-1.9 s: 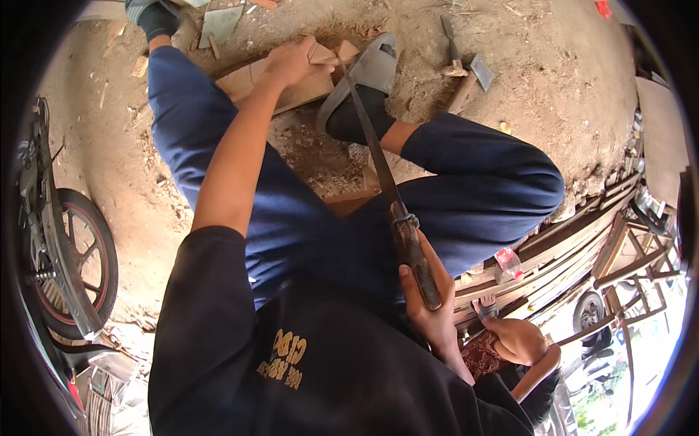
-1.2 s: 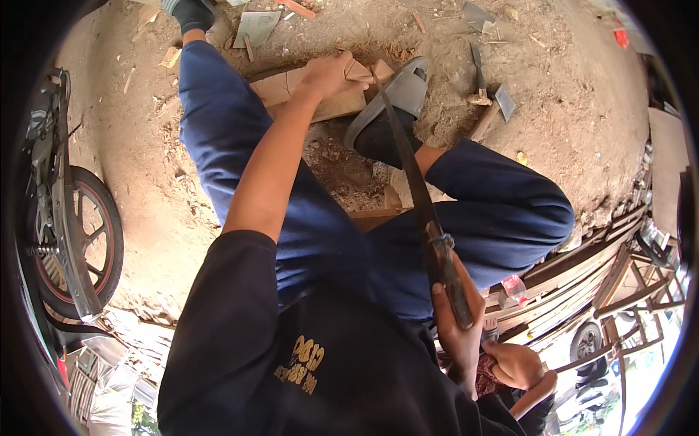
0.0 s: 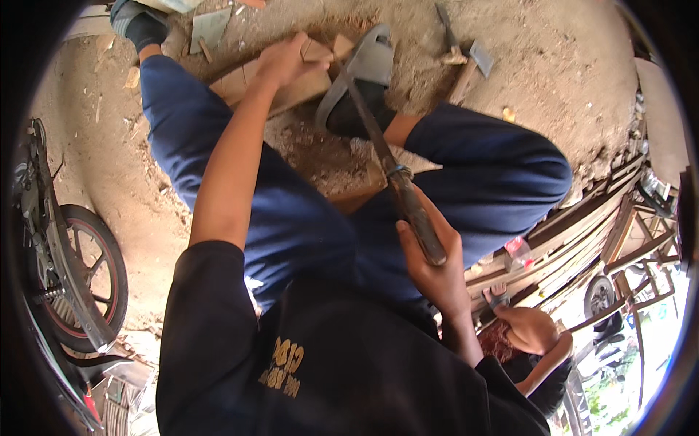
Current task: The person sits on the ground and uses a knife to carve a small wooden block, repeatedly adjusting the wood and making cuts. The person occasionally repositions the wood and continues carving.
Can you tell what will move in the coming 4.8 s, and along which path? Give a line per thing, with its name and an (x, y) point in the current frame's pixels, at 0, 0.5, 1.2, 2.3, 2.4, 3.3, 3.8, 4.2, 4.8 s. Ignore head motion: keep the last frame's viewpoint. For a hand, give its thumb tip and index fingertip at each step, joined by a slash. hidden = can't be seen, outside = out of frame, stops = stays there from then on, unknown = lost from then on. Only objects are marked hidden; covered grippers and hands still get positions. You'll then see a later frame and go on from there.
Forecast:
hand saw with dark handle: (389, 163) (403, 174) (427, 185) (411, 178) (418, 186) (396, 169) (402, 157) (404, 179) (400, 168)
curved wooden block with saw cuts: (262, 74) (261, 62) (262, 72) (266, 78) (266, 78) (281, 67) stops
left hand: (326, 63)/(303, 39) (326, 63)/(302, 37) (327, 57)/(304, 40) (307, 36)/(299, 59) (306, 36)/(298, 57) (296, 34)/(287, 49) (292, 33)/(282, 48) (289, 35)/(278, 47) (286, 58)/(266, 46)
right hand: (404, 234)/(412, 195) (417, 255)/(433, 214) (461, 269)/(474, 223) (459, 277)/(465, 230) (453, 280)/(461, 237) (409, 233)/(424, 193) (402, 223)/(419, 175) (406, 245)/(423, 198) (403, 219)/(415, 183)

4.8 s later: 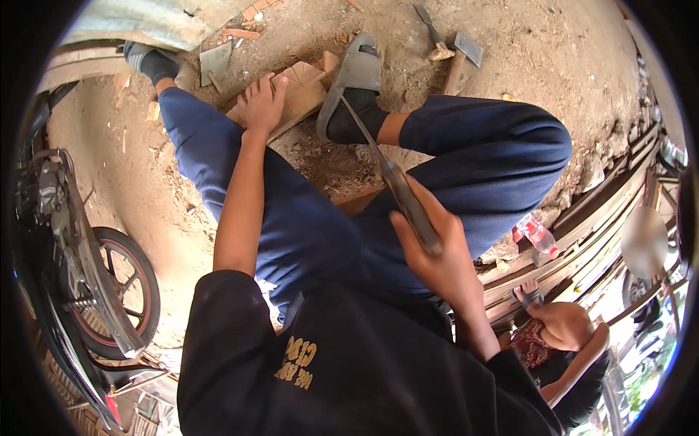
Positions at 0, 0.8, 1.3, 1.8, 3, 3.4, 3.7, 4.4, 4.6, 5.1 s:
hand saw with dark handle: (381, 159) (383, 171) (366, 137) (390, 167) (377, 153) (385, 167) (372, 150) (375, 153) (368, 145) (385, 159)
left hand: (285, 83)/(267, 75) (308, 98)/(274, 71) (310, 120)/(288, 67) (316, 109)/(297, 67) (317, 100)/(301, 64) stops
right hand: (391, 207)/(400, 171) (412, 220)/(412, 205) (404, 192)/(407, 175) (417, 216)/(418, 190) (409, 206)/(415, 184) (405, 213)/(410, 183) (387, 204)/(400, 173) (394, 197)/(399, 176) (403, 194)/(408, 176) (424, 214)/(430, 196)

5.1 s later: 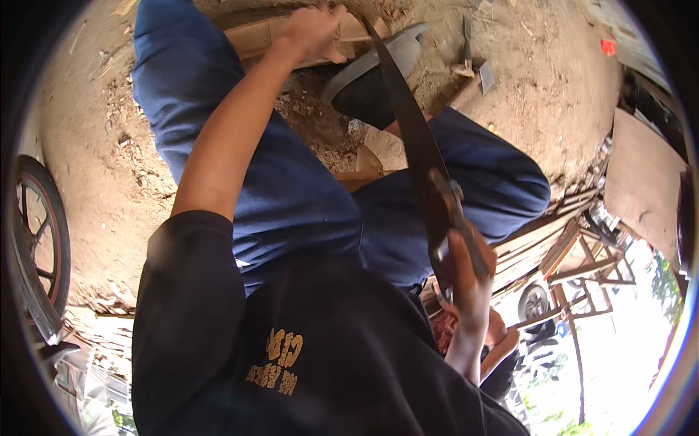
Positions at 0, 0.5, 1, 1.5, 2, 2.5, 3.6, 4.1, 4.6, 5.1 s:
hand saw with dark handle: (426, 163) (423, 162) (462, 161) (460, 88) (456, 88) (446, 81) (433, 82) (414, 100) (414, 123) (410, 135)
curved wooden block with saw cuts: (295, 33) (317, 32) (332, 29) (333, 30) (340, 25) (321, 27) (322, 25) (316, 22) stops
left hand: (337, 59)/(333, 13) (338, 56)/(337, 10) (344, 50)/(330, 8) (343, 45)/(328, 7) (347, 36)/(319, 11) (344, 23)/(323, 6) (346, 38)/(322, 15) (347, 39)/(322, 13) (350, 40)/(326, 15) (348, 33)/(327, 12)
right hand: (459, 232)/(452, 212) (437, 227)/(437, 205) (488, 230)/(480, 198) (477, 130)/(467, 112) (470, 127)/(454, 112) (465, 123)/(449, 108) (452, 125)/(441, 107) (436, 150)/(427, 134) (435, 183)/(435, 158) (431, 199)/(428, 176)

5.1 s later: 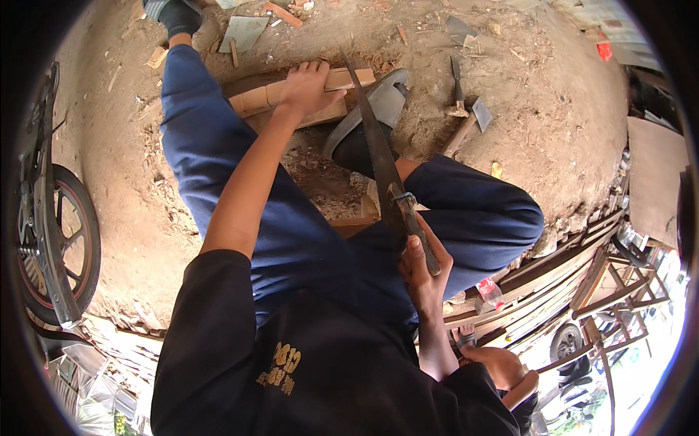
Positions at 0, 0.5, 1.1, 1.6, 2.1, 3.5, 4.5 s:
hand saw with dark handle: (389, 180) (388, 179) (416, 133) (410, 140) (423, 138) (435, 143) (432, 141)
curved wooden block with saw cuts: (293, 89) (291, 91) (297, 98) (292, 102) (274, 140) (274, 140) (295, 105)
left hand: (342, 91)/(323, 73) (336, 95)/(323, 71) (321, 121)/(319, 73) (313, 115)/(312, 72) (374, 138)/(368, 126) (385, 156)/(382, 143) (314, 94)/(303, 69)
right hand: (409, 238)/(413, 217) (399, 238)/(413, 211) (428, 178)/(433, 156) (419, 186)/(421, 163) (432, 186)/(435, 160) (437, 189)/(446, 163) (435, 182)/(441, 162)

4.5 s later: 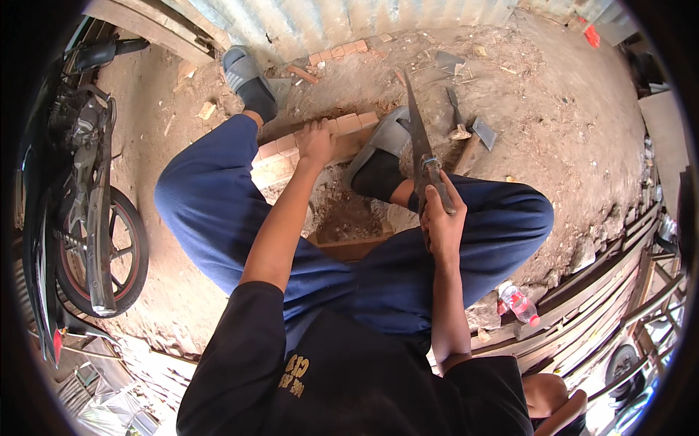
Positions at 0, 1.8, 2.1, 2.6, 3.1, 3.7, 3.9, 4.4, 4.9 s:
hand saw with dark handle: (422, 153) (412, 159) (414, 156) (415, 158) (413, 157) (419, 159) (406, 154) (412, 152) (407, 159)
curved wooden block with saw cuts: (306, 136) (291, 149) (291, 149) (291, 149) (291, 149) (291, 149) (291, 149) (291, 149) (299, 138)
left hand: (334, 139)/(323, 119) (233, 76)/(255, 82) (253, 90)/(269, 96) (270, 130)/(274, 130) (252, 99)/(275, 98) (230, 105)/(238, 111) (225, 115)/(224, 118) (259, 134)/(244, 123) (346, 133)/(330, 111)

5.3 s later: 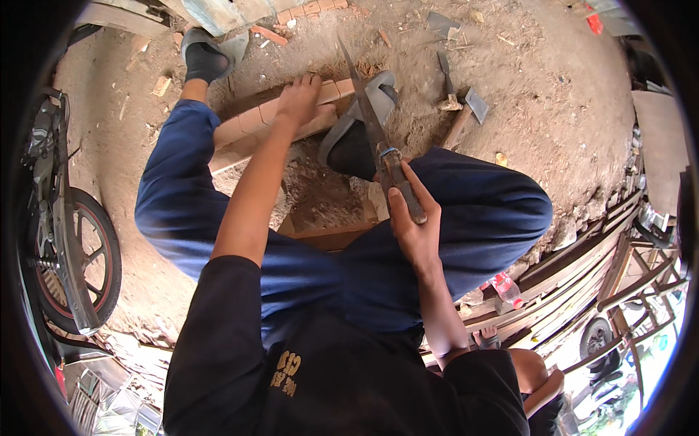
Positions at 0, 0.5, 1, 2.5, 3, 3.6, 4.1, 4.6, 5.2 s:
hand saw with dark handle: (379, 140) (386, 183) (391, 203) (395, 204) (388, 195) (361, 198) (353, 193) (364, 204) (367, 201)
curved wooden block with saw cuts: (278, 108) (275, 101) (276, 102) (292, 100) (286, 106) (258, 116) (252, 115) (262, 112) (267, 108)
left hand: (332, 107)/(316, 82) (332, 106)/(314, 91) (332, 105)/(316, 91) (330, 105)/(313, 91) (329, 110)/(316, 88) (308, 109)/(305, 88) (311, 111)/(303, 90) (310, 111)/(300, 93) (311, 113)/(299, 99)
right hand: (392, 192)/(399, 169) (406, 244)/(418, 208) (409, 273)/(425, 235) (409, 260)/(423, 225) (402, 253)/(415, 220) (373, 258)/(389, 222) (364, 256)/(382, 222) (378, 268)/(393, 233) (377, 265)/(392, 228)

